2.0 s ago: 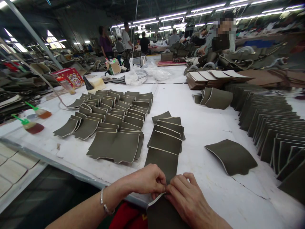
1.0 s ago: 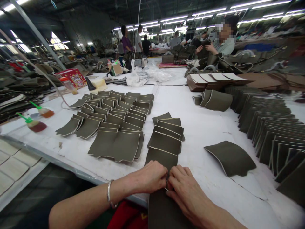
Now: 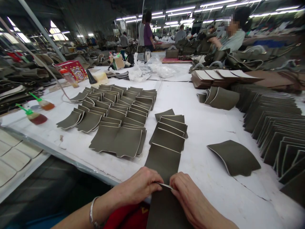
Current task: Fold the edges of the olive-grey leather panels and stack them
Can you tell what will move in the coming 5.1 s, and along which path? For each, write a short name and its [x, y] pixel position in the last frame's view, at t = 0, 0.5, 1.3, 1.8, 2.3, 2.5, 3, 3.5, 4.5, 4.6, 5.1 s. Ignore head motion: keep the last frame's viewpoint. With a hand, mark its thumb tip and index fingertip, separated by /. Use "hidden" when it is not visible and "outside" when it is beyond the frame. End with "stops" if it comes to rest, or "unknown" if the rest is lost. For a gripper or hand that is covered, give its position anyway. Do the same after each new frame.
olive-grey leather panel: [165, 209] [169, 212] [177, 214] [183, 202] [277, 162] [245, 150] [242, 151] stops
olive-grey leather panel: [163, 160] [163, 160] [163, 160] [163, 160] [166, 166] [165, 169] [171, 194] [167, 204] [167, 207] [167, 208] [167, 210]
left hand: [162, 188]/[164, 192] [167, 191]/[168, 197] [171, 190]/[172, 196] [173, 187]/[169, 196] [158, 158]/[163, 142] [159, 157]/[162, 150] [166, 175]/[165, 180] [173, 181]/[164, 185] [165, 179]/[167, 184] [170, 183]/[169, 188] [161, 195]/[160, 201]
right hand: [176, 188]/[174, 195] [176, 189]/[176, 197] [190, 197]/[200, 211] [199, 193]/[212, 211] [262, 156]/[259, 152] [213, 151]/[214, 147] [179, 178]/[182, 184] [176, 189]/[170, 186] [178, 210]/[183, 217] [179, 201]/[182, 208] [178, 191]/[175, 196]

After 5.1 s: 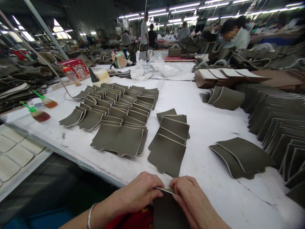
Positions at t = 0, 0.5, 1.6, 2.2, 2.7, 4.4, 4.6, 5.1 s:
olive-grey leather panel: [168, 211] [171, 214] [185, 222] [187, 204] [256, 152] [245, 153] stops
olive-grey leather panel: [168, 154] [168, 154] [168, 154] [168, 154] [169, 155] [181, 208] [183, 210] [181, 202]
olive-grey leather panel: [172, 135] [172, 135] [172, 135] [172, 135] [172, 135] [172, 135] [172, 135] [161, 160]
left hand: [161, 196]/[160, 202] [165, 194]/[165, 202] [182, 203]/[180, 209] [181, 195]/[177, 201] [165, 160]/[162, 139] [172, 199]/[175, 203] [173, 201]/[176, 208] [171, 180]/[173, 184]
right hand: [178, 192]/[175, 197] [179, 191]/[179, 202] [190, 203]/[196, 213] [198, 210]/[193, 199] [269, 152]/[260, 152] unknown

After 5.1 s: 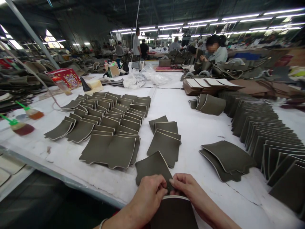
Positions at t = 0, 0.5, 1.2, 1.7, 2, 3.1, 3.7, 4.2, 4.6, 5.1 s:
olive-grey leather panel: [153, 169] [156, 166] [156, 165] [155, 164] [155, 165] [156, 164] [156, 164] [157, 163] [156, 164] [154, 163]
left hand: [164, 190]/[166, 194] [163, 183]/[166, 191] [161, 181]/[162, 187] [161, 181]/[164, 184] [162, 182]/[166, 186] [162, 182]/[167, 187] [159, 175]/[162, 182] [163, 179]/[166, 185] [160, 177]/[165, 182] [157, 164]/[161, 165]
right hand: [168, 179]/[175, 189] [169, 178]/[178, 189] [169, 178]/[176, 189] [170, 177]/[177, 187] [171, 177]/[177, 186] [172, 175]/[176, 185] [171, 175]/[176, 186] [172, 175]/[176, 186] [173, 176]/[176, 186] [163, 179]/[171, 177]

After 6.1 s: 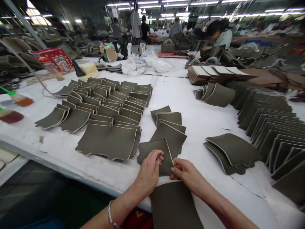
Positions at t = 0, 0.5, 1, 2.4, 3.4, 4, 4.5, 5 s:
olive-grey leather panel: [173, 206] [173, 206] [173, 206] [173, 206] [176, 210] [172, 214] [171, 218] [171, 221]
left hand: [158, 160]/[163, 156] [158, 161]/[163, 157] [157, 161]/[163, 157] [158, 162]/[163, 157] [165, 184]/[165, 192] [165, 193]/[165, 196] [166, 198]/[165, 201] [166, 204]/[168, 206]
right hand: [169, 168]/[175, 172] [170, 172]/[174, 174] [169, 171]/[171, 173] [169, 172]/[170, 173] [178, 192]/[181, 194] [179, 197]/[175, 197] [176, 200]/[177, 204] [174, 206]/[178, 210]

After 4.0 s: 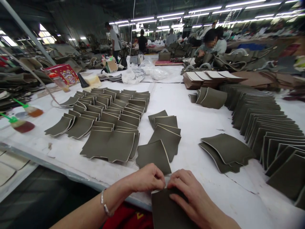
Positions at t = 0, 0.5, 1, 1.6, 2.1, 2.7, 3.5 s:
olive-grey leather panel: [169, 211] [169, 215] [168, 219] [158, 208] [156, 217] [157, 218] [164, 224]
left hand: [160, 188]/[160, 191] [161, 193]/[160, 196] [161, 198]/[163, 201] [155, 179]/[156, 183] [156, 191]/[151, 200] [149, 199]/[148, 210] [160, 207]/[157, 215]
right hand: [174, 193]/[169, 192] [171, 195]/[171, 199] [169, 201]/[171, 204] [169, 201]/[171, 206] [170, 202]/[170, 211] [167, 197]/[165, 205] [171, 208]/[168, 205]

